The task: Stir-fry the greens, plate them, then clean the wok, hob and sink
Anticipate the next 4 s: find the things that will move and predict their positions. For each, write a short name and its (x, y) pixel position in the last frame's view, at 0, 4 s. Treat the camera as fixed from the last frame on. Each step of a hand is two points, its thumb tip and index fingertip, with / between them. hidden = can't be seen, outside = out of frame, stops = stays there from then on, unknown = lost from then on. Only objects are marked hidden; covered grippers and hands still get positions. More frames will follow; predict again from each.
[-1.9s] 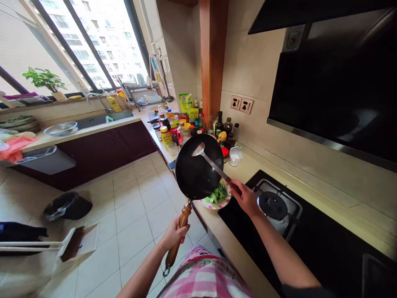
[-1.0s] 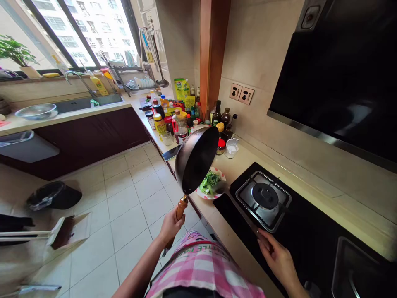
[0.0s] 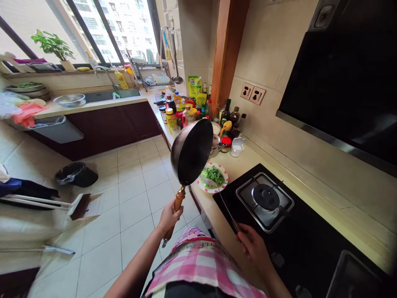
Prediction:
black wok with wooden handle: (192, 151) (98, 101)
metal spatula with wooden handle: (226, 207) (111, 85)
left hand: (184, 207)/(184, 200) (94, 93)/(92, 94)
right hand: (239, 230)/(237, 225) (113, 86)/(115, 89)

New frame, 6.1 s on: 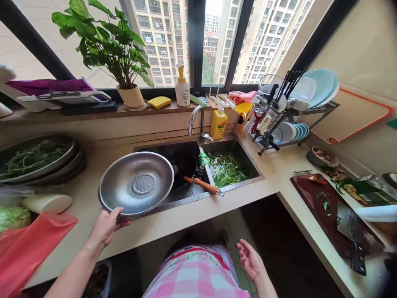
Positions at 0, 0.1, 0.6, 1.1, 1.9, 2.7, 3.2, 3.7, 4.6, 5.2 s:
perforated steel colander: (136, 184) (148, 188) (181, 179) (193, 183) (202, 164) (220, 161) (212, 160) (198, 167) (211, 164) (215, 161)
bunch of raw leafy greens: (226, 171) (226, 171) (226, 171) (227, 170) (229, 169) (214, 160) (213, 162) (198, 169) (211, 165) (214, 161)
left hand: (124, 208)/(124, 206) (135, 213)/(133, 212) (181, 198)/(174, 200) (202, 191)/(191, 200) (203, 177)/(188, 177) (214, 173)/(203, 170) (209, 173)/(202, 171) (199, 182)/(192, 182) (207, 176)/(197, 173) (210, 176)/(203, 173)
right hand: (240, 240)/(240, 240) (240, 231)/(241, 232) (229, 161)/(230, 158) unknown

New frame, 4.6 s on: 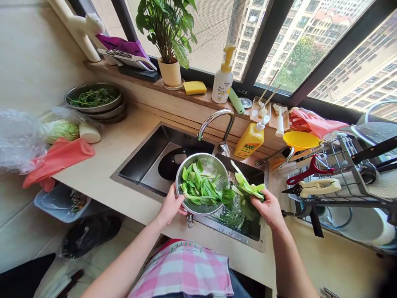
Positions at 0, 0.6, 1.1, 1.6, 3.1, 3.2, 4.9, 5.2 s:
perforated steel colander: (202, 184) (208, 185) (177, 180) (182, 183) (189, 183) (189, 184) (176, 184) (178, 181)
bunch of raw leafy greens: (202, 185) (207, 184) (178, 181) (183, 182) (190, 183) (189, 183) (178, 184) (181, 182)
left hand: (186, 196)/(181, 183) (187, 199)/(186, 188) (161, 201)/(158, 196) (165, 202)/(161, 195) (172, 200)/(167, 192) (172, 200)/(167, 192) (159, 204)/(155, 202) (161, 202)/(156, 198)
right hand: (249, 196)/(248, 194) (228, 185)/(225, 178) (225, 183)/(234, 178) (212, 190)/(212, 188) (225, 222)/(223, 217) (228, 217)/(226, 216) unknown

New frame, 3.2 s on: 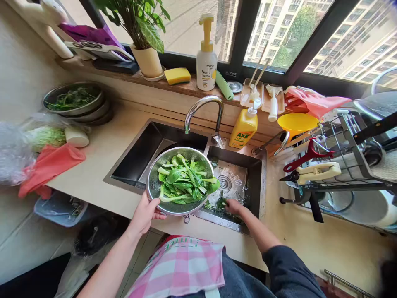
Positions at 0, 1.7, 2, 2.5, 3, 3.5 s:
perforated steel colander: (181, 180) (167, 182) (169, 179) (170, 180) (170, 181) (180, 178)
bunch of raw leafy greens: (183, 180) (172, 180) (174, 179) (176, 179) (175, 180) (182, 178)
left hand: (163, 199)/(158, 191) (150, 203)/(146, 202) (152, 201)/(148, 198) (152, 202)/(149, 197) (152, 203)/(148, 198) (161, 195)/(156, 188)

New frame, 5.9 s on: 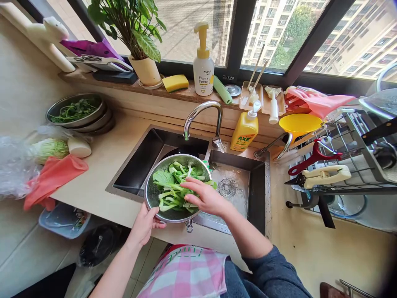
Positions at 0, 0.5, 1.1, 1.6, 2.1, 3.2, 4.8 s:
perforated steel colander: (178, 188) (169, 188) (170, 186) (176, 189) (175, 188) (155, 195) (92, 157)
bunch of raw leafy greens: (178, 186) (172, 186) (173, 185) (179, 188) (179, 187) (158, 192) (96, 158)
left hand: (162, 207)/(157, 200) (154, 209)/(149, 207) (155, 209)/(151, 205) (160, 210)/(155, 204) (159, 209)/(156, 202) (143, 223)/(136, 221) (80, 183)/(77, 181)
right hand: (190, 191)/(186, 183) (214, 168)/(214, 163) (215, 194)/(214, 193) (207, 184)/(205, 178) (225, 184)/(224, 179) (224, 186)/(227, 184) unknown

